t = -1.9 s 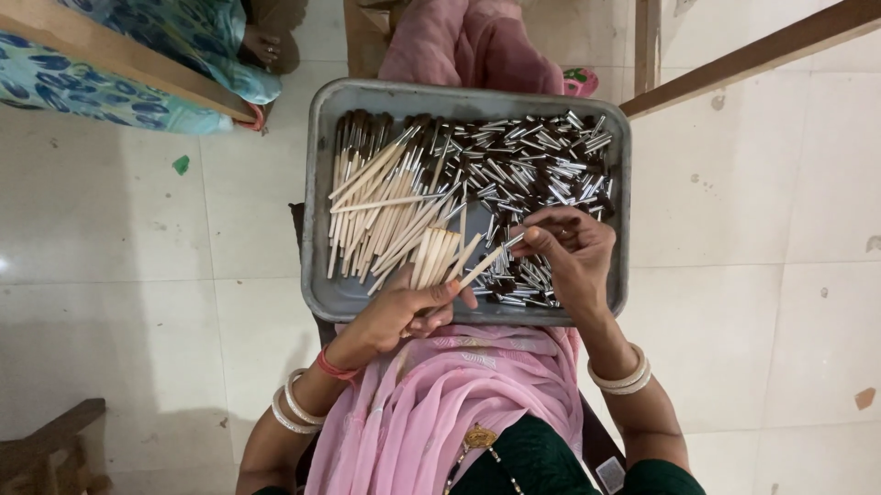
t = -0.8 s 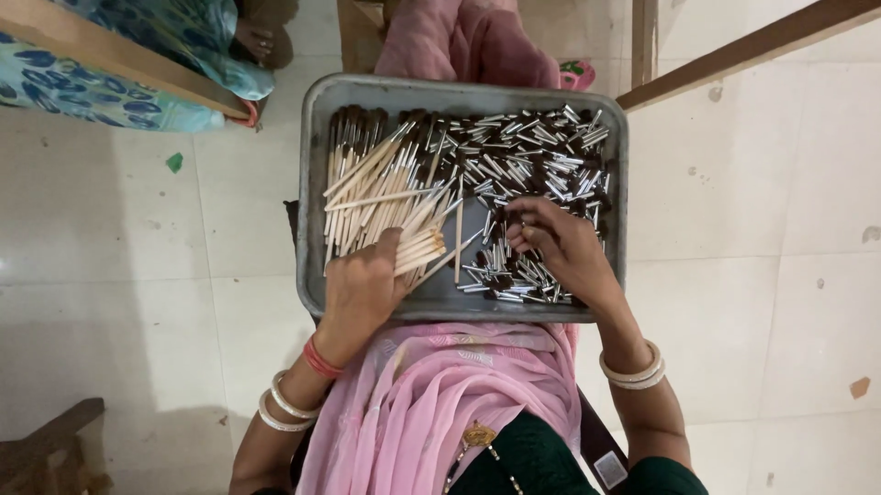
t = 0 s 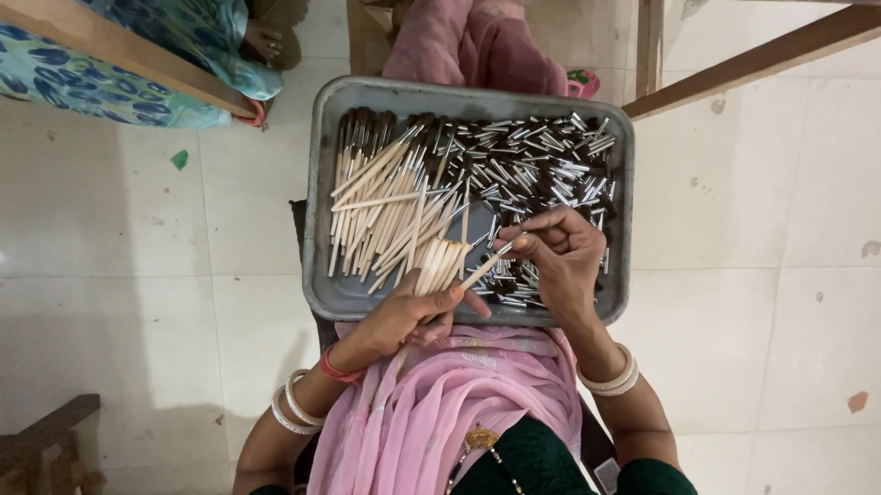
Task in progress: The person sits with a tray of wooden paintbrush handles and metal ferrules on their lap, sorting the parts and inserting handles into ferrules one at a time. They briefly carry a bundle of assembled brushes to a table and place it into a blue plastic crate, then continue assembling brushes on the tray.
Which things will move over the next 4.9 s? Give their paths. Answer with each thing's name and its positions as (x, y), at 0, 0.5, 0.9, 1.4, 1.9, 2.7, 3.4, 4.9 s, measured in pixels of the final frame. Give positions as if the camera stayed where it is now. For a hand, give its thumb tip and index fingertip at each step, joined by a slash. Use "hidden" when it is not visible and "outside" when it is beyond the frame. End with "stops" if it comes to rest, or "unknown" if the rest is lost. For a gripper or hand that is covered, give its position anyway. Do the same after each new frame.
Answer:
bundle of wooden handles: (438, 269) (438, 265) (440, 276) (408, 246) (424, 239) (449, 265) (428, 255) (404, 207)
left hand: (457, 287)/(478, 316) (455, 283)/(473, 320) (463, 292)/(465, 320) (400, 254)/(409, 220) (438, 247)/(456, 247) (461, 283)/(473, 301) (411, 271)/(419, 243) (408, 237)/(424, 229)
right hand: (522, 230)/(527, 224) (523, 231)/(531, 227) (514, 244)/(521, 251) (562, 231)/(567, 207) (579, 244)/(581, 238) (525, 228)/(527, 213) (486, 249)/(491, 219) (541, 271)/(551, 263)

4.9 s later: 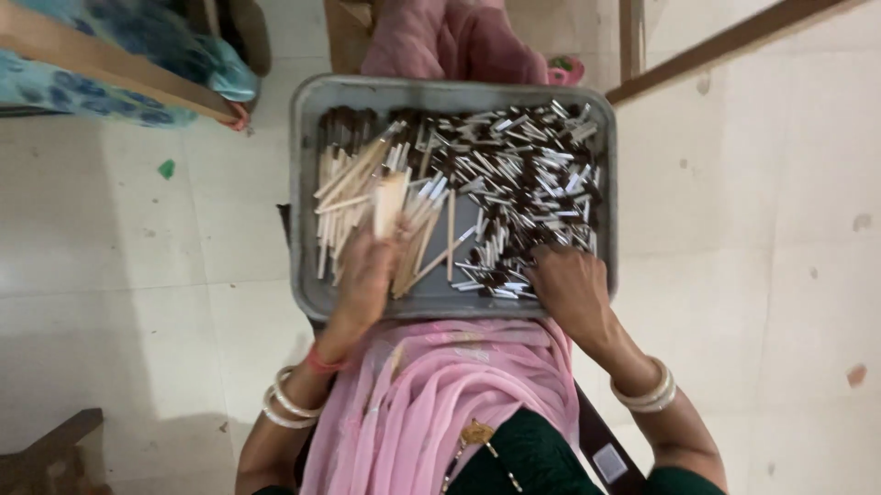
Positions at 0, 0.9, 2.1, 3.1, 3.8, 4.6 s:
bundle of wooden handles: (388, 210) (435, 247) (447, 256) (392, 196) (440, 238) (457, 255)
left hand: (393, 239)/(409, 231) (435, 267)/(445, 280) (445, 278)/(454, 296) (394, 223)/(412, 210) (442, 259)/(452, 265) (459, 281)/(471, 292)
right hand: (528, 270)/(537, 262) (529, 231)/(522, 213) (510, 215)/(518, 207) (534, 201)/(537, 186) (529, 233)/(524, 219) (544, 208)/(531, 205)

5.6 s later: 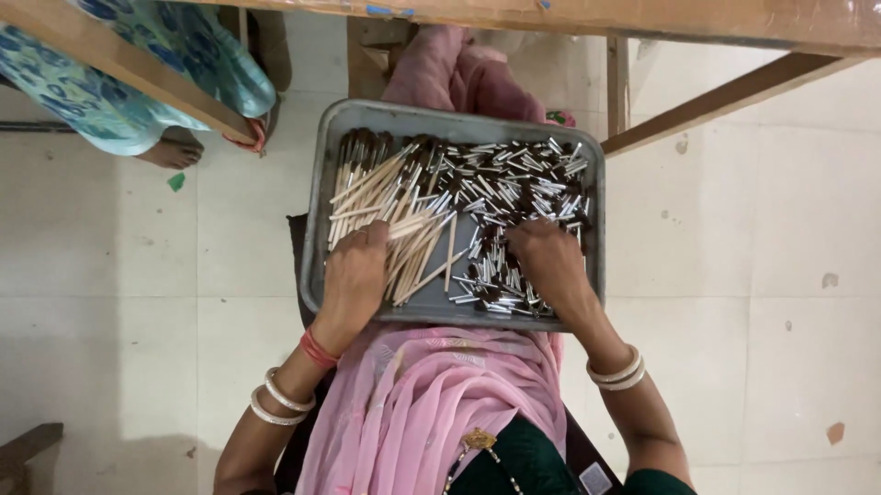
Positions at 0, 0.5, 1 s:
bundle of wooden handles: (407, 227) (447, 268) (451, 277)
left hand: (375, 251)/(380, 236) (443, 286)/(449, 305) (450, 297)/(455, 315)

